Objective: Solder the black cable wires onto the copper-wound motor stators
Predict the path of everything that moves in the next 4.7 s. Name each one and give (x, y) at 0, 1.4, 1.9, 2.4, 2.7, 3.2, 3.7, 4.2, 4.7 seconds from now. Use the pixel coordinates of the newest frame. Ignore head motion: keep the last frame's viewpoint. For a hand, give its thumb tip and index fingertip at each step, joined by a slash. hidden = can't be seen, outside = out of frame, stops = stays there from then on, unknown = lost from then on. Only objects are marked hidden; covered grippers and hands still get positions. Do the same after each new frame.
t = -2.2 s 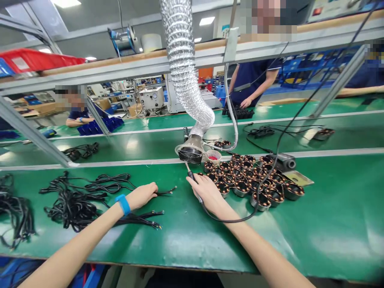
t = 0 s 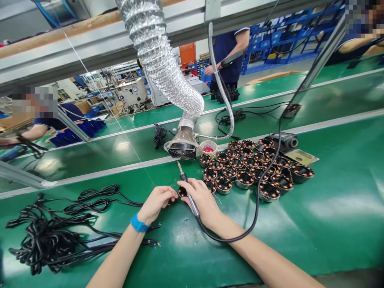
grey soldering iron: (188, 193) (191, 191) (191, 192) (190, 192) (183, 193) (175, 193) (176, 192) (174, 196) (171, 195)
thin solder wire: (129, 144) (134, 143) (136, 145) (136, 140) (139, 137) (131, 138) (137, 136) (133, 139) (134, 139)
black cable with split ends: (125, 198) (124, 198) (123, 199) (120, 196) (116, 196) stops
copper-wound motor stator: (184, 192) (184, 191) (184, 191) (185, 191) (178, 192) (170, 194) (173, 195) hidden hidden
left hand: (176, 194)/(178, 198) (175, 184)/(176, 192) (174, 194)/(175, 200) (165, 208)/(162, 209) (164, 213)/(162, 211) (161, 202)/(164, 198) (164, 196)/(166, 194) (160, 191)/(162, 195) (164, 200)/(162, 207)
right hand: (185, 196)/(178, 183) (185, 196)/(180, 182) (184, 196)/(180, 182) (184, 195)/(180, 182) (178, 195)/(173, 183) (168, 195)/(161, 183) (167, 192)/(164, 183) (165, 196)/(161, 185) (165, 194)/(157, 186)

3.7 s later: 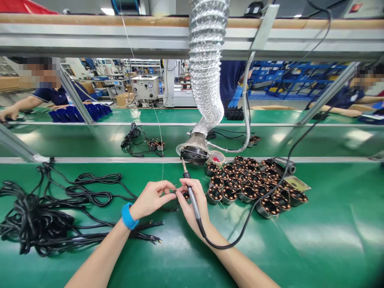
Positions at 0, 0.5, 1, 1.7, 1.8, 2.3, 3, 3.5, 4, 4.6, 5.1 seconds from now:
grey soldering iron: (191, 193) (189, 196) (186, 195) (191, 193) (196, 193) (202, 200) (203, 200) (203, 201) (183, 192) (183, 194) (187, 192)
thin solder wire: (160, 130) (156, 133) (156, 133) (152, 134) (150, 135) (150, 137) (150, 138) (150, 138) (156, 139) stops
left hand: (176, 195)/(176, 193) (173, 189)/(173, 194) (176, 199)/(171, 205) (173, 189)/(173, 194) (172, 186)/(171, 191) (173, 186)/(172, 190) (173, 186)/(173, 190) (173, 185)/(172, 190) (174, 189)/(175, 193) (173, 188)/(171, 194) (171, 188)/(171, 193)
right hand: (181, 192)/(181, 181) (178, 195)/(178, 184) (178, 193)/(175, 183) (185, 189)/(181, 178) (188, 188)/(185, 178) (189, 192)/(183, 193) (192, 192)/(185, 194) (190, 193)/(184, 194) (179, 189)/(172, 178) (179, 192)/(172, 180) (180, 191)/(176, 179)

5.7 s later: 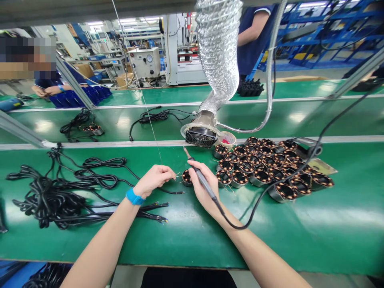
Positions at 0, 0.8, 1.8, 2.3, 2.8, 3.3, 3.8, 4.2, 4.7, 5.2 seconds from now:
grey soldering iron: (201, 177) (211, 188) (199, 185) (187, 181) (188, 182) (192, 183) (193, 180) (194, 181) (219, 185) (216, 187)
right hand: (191, 171)/(188, 163) (198, 179)/(190, 181) (188, 176)/(183, 169) (182, 178)/(174, 167) (183, 180)/(176, 169) (184, 185)/(179, 171) (184, 178)/(181, 167) (186, 181)/(182, 169) (204, 176)/(197, 175) (202, 178)/(195, 181)

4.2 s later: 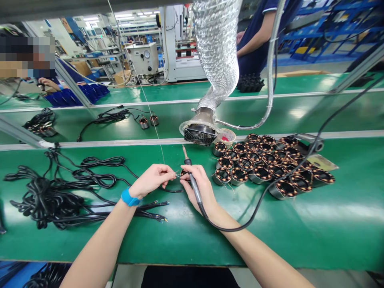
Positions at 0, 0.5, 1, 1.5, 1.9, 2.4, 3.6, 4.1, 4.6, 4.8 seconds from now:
grey soldering iron: (193, 179) (218, 183) (215, 185) (215, 185) (214, 185) (217, 186) (212, 186) (211, 186) (191, 179) (189, 179)
right hand: (185, 180)/(181, 167) (202, 174)/(196, 174) (201, 177)/(193, 180) (201, 176)/(193, 179) (201, 177)/(193, 179) (203, 177)/(195, 179) (199, 177)/(194, 173) (198, 177)/(194, 173) (185, 179)/(181, 164) (184, 179)/(179, 165)

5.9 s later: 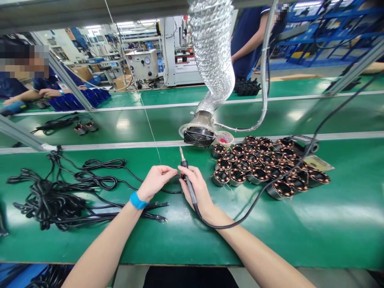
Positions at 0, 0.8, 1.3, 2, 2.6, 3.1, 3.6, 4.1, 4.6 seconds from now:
grey soldering iron: (188, 181) (188, 180) (222, 180) (201, 185) (200, 178) stops
thin solder wire: (149, 122) (149, 116) (130, 113) (143, 118) (145, 117) (142, 116) (145, 115) (146, 123) (147, 118)
black cable with split ends: (130, 172) (134, 173) (123, 167) (129, 174) (132, 174) stops
copper-wound motor stator: (183, 176) (177, 172) (170, 155) stops
copper-wound motor stator: (238, 176) (238, 176) hidden hidden (190, 179) stops
left hand: (180, 170)/(177, 178) (178, 167)/(177, 174) (159, 144)/(158, 148) (178, 184)/(180, 186) (179, 179)/(179, 185) (184, 176)/(182, 180) (185, 170)/(185, 178) (188, 192)/(187, 198) (182, 165)/(180, 174)
right hand: (184, 180)/(178, 167) (185, 179)/(178, 165) (220, 184)/(212, 177) (202, 190)/(190, 180) (195, 184)/(190, 173) (194, 184)/(189, 175) (193, 184)/(189, 175) stops

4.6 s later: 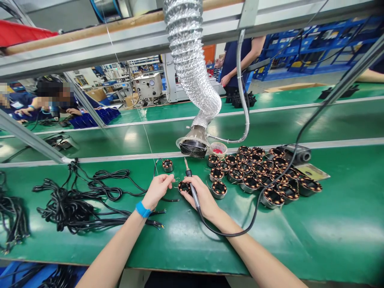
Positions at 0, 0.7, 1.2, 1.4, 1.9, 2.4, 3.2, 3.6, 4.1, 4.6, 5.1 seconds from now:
grey soldering iron: (193, 187) (193, 188) (192, 189) (193, 188) (191, 181) (190, 182) (187, 184) (183, 185) (194, 181) (195, 185) (195, 186)
thin solder wire: (146, 134) (139, 134) (140, 146) (134, 139) (138, 132) (142, 133) (143, 137) (142, 136) stops
copper-wound motor stator: (184, 187) (185, 188) (184, 188) (183, 187) (177, 189) (177, 189) (175, 183) stops
left hand: (176, 174)/(175, 183) (161, 188)/(168, 195) (173, 203)/(171, 204) (171, 192)/(169, 196) (172, 182)/(170, 184) (175, 184)/(176, 188) (177, 189)/(174, 194) (173, 185)/(170, 190) (167, 177)/(164, 182) stops
right hand: (184, 192)/(182, 182) (185, 190)/(183, 183) (183, 190)/(183, 181) (183, 189)/(183, 181) (180, 182)/(180, 172) (179, 184)/(179, 176) (178, 183)/(176, 179) (177, 184)/(172, 180) (185, 177)/(183, 171) (183, 181)/(180, 180) (182, 182)/(179, 181)

